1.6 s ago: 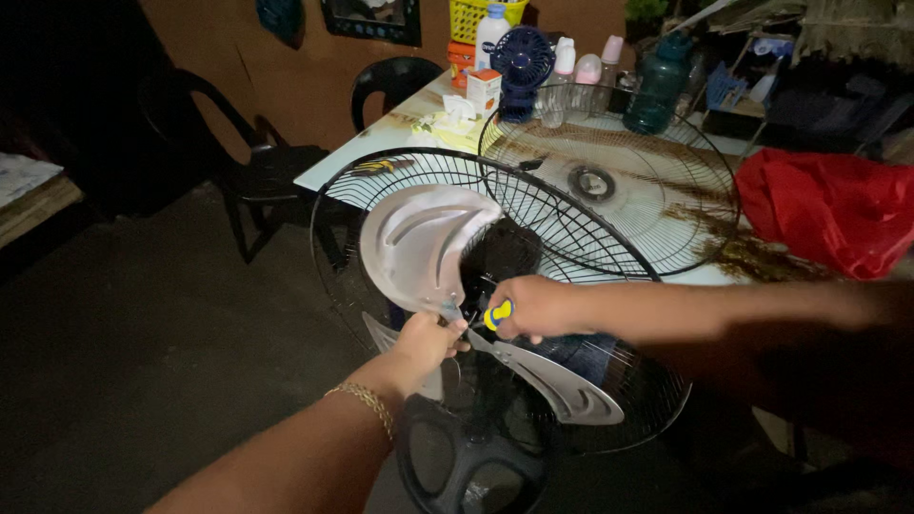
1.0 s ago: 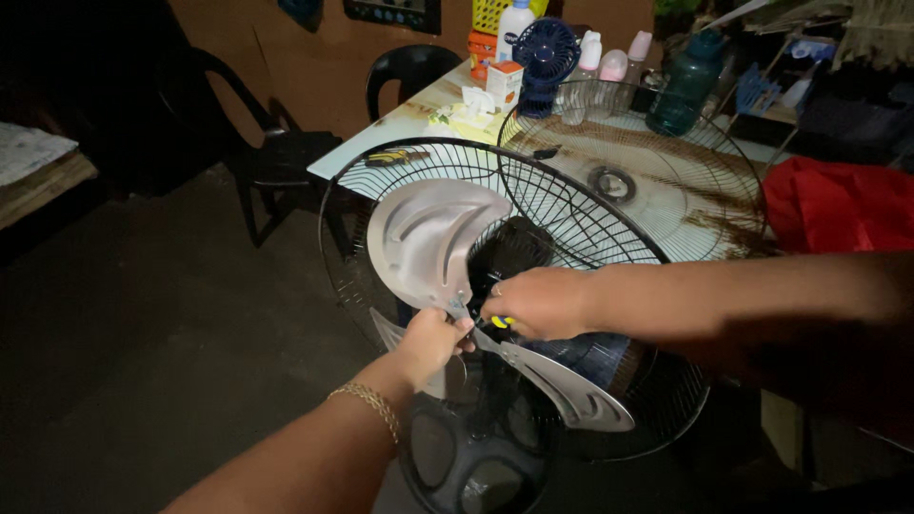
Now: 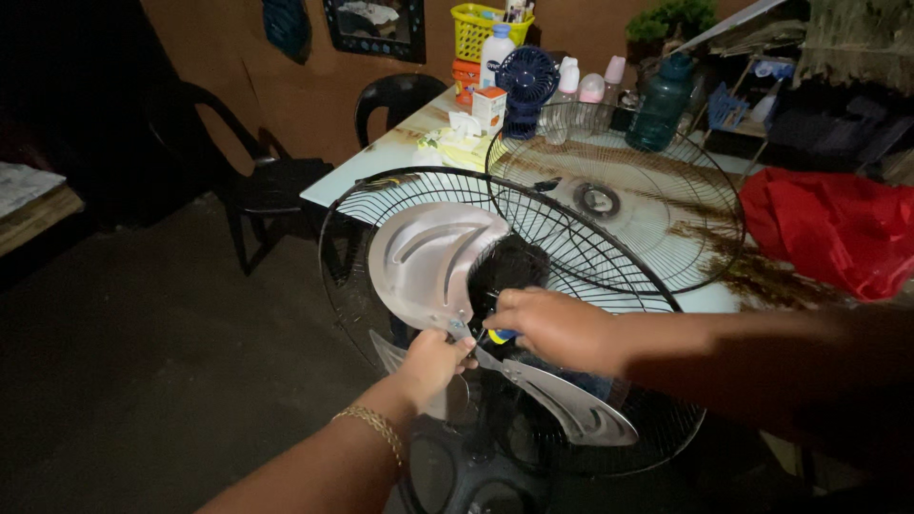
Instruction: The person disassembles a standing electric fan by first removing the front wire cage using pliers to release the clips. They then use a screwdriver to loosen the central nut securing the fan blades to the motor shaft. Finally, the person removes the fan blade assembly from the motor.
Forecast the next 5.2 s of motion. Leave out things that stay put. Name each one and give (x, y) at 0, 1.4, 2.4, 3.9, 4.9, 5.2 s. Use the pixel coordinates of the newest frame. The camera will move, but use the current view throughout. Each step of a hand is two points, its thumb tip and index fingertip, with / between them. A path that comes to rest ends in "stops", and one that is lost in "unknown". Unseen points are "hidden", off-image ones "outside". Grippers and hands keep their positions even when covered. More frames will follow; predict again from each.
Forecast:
left hand: (471, 340)/(469, 348) (468, 353)/(474, 343) (474, 354)/(480, 345) stops
right hand: (526, 346)/(486, 326) (511, 349)/(494, 328) (517, 367)/(515, 342) (517, 368)/(502, 343) (513, 355)/(515, 334) (486, 331)/(504, 342)

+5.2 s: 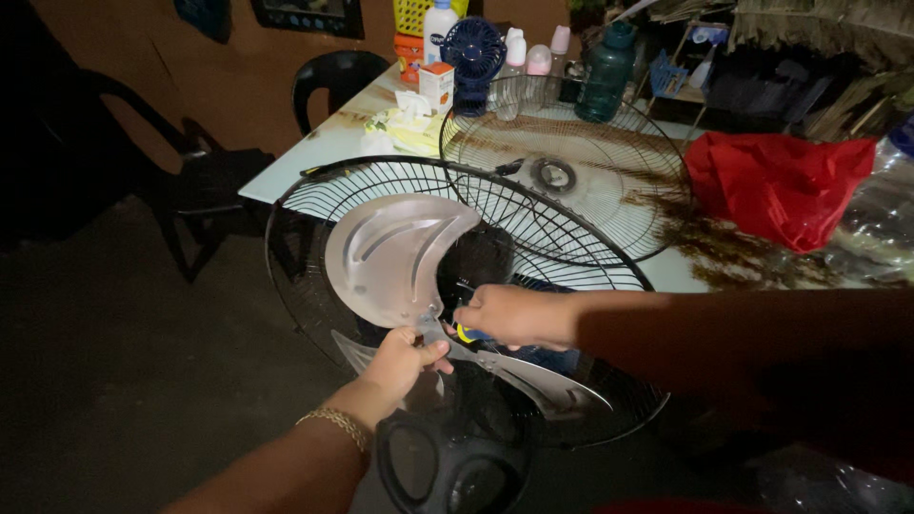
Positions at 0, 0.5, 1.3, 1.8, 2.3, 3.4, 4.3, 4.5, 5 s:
right hand: (452, 322)/(471, 330) (481, 334)/(462, 308) (475, 339)/(483, 327) (477, 359)/(466, 332) (460, 327)/(468, 339) (481, 335)/(471, 325) (475, 328)/(475, 297) (478, 341)/(470, 305) (502, 349)/(468, 342)

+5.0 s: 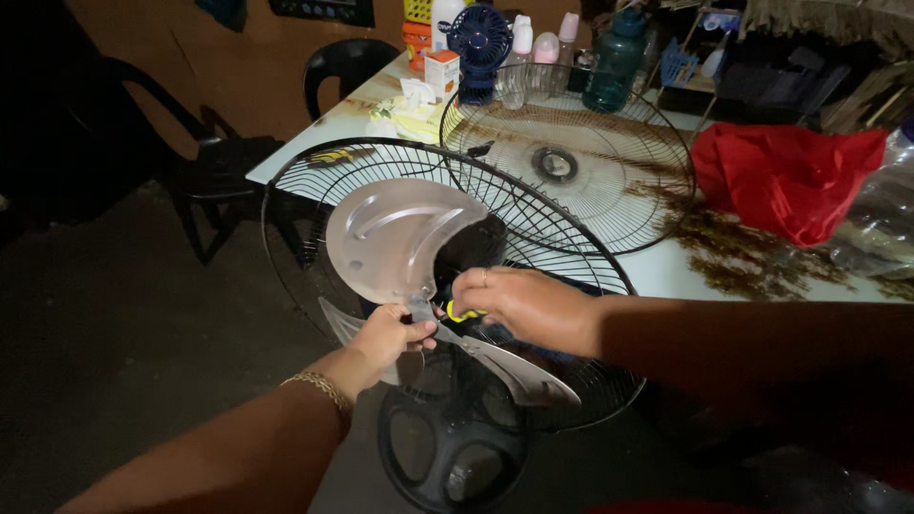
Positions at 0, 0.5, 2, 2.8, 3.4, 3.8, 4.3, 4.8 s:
right hand: (488, 322)/(456, 315) (471, 295)/(475, 313) (476, 329)/(467, 303) (485, 336)/(470, 310) (471, 333)/(460, 315) (449, 311)/(458, 299) (485, 335)/(459, 304) (477, 311)/(461, 295)

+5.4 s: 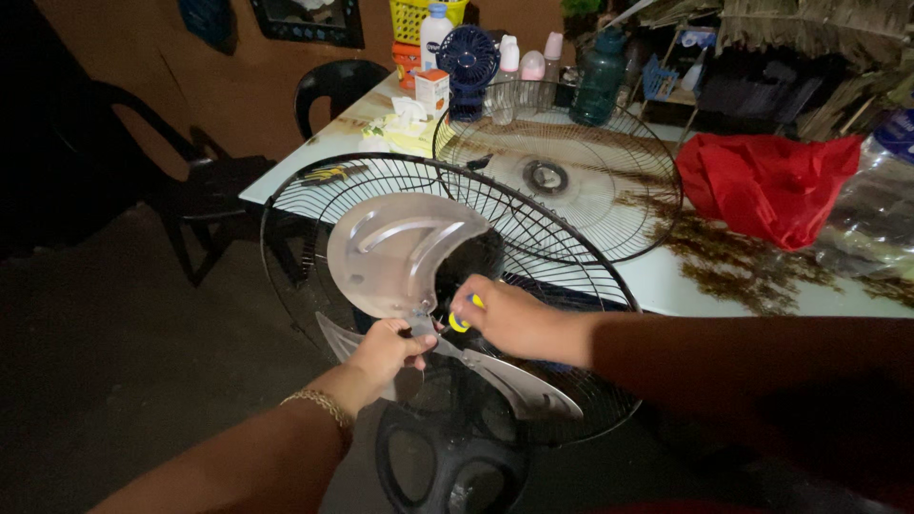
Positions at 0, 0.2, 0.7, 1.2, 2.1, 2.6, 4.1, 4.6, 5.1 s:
yellow and blue stubby screwdriver: (463, 316) (457, 327) (468, 314) (461, 322) (462, 323) hidden (470, 331) (472, 330) (478, 327)
right hand: (458, 313)/(462, 304) (482, 337)/(454, 322) (462, 318)/(469, 295) (487, 338)/(457, 325) (473, 339)/(459, 321) (479, 336)/(453, 332) (441, 331)/(449, 331) (446, 333)/(461, 341) (449, 340)/(462, 343)

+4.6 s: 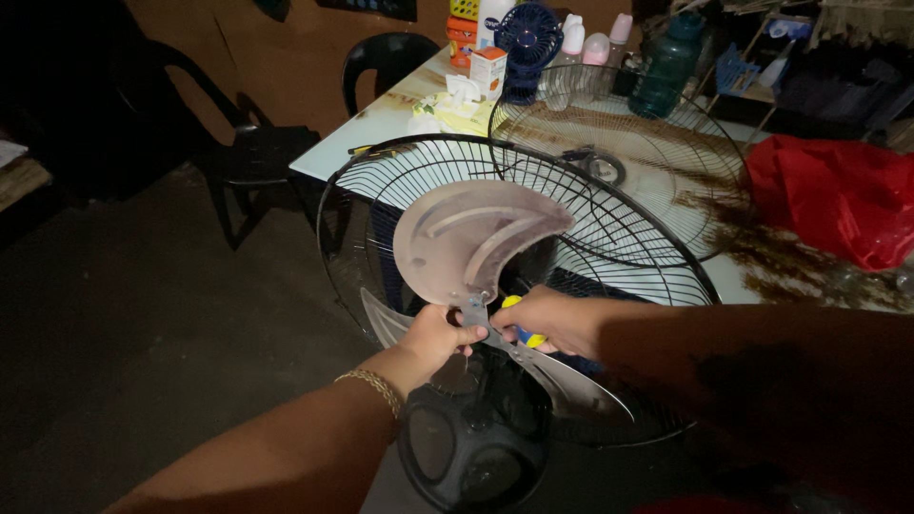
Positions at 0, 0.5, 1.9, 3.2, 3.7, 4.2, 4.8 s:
right hand: (494, 323)/(509, 333) (499, 331)/(511, 336) (541, 334)/(516, 308) (522, 333)/(516, 312) (522, 319)/(523, 308) (522, 337)/(507, 316) (527, 341)/(519, 314)

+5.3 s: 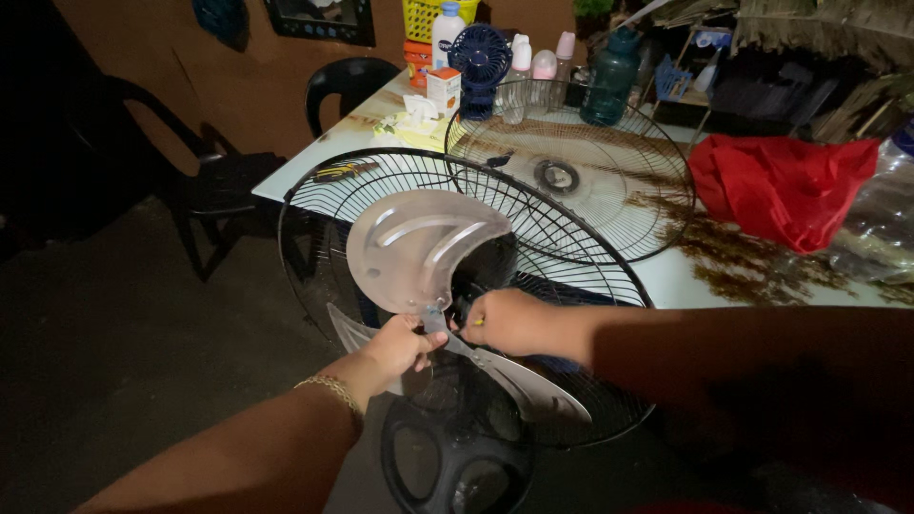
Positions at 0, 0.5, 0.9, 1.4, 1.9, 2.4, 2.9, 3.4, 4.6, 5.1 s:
yellow and blue stubby screwdriver: (478, 323) (516, 353) (508, 346) (503, 351) (531, 329) (443, 239) (323, 128) (231, 71) (374, 91) (397, 136)
silver three-blade fan propeller: (438, 331) (436, 334) (437, 334) (432, 335) (435, 320) (416, 278) hidden hidden hidden hidden
small metal screw: hidden hidden hidden hidden (469, 286) (384, 182) (277, 70) (205, 13) hidden hidden
left hand: (445, 336)/(448, 334) (445, 339)/(449, 335) (444, 341)/(445, 337) (443, 343)/(443, 335) (424, 331)/(430, 313) (323, 237)/(335, 237) (202, 98)/(231, 109) (192, 11)/(213, 10) (394, 68)/(407, 71) (473, 122)/(478, 122)
right hand: (469, 341)/(477, 334) (465, 338)/(475, 340) (450, 333)/(462, 339) (451, 340)/(464, 339) (484, 287)/(482, 299) (399, 180)/(380, 198) (287, 73)/(275, 82) (211, 14)/(209, 29) (383, 69)/(394, 71) (413, 123)/(414, 126)

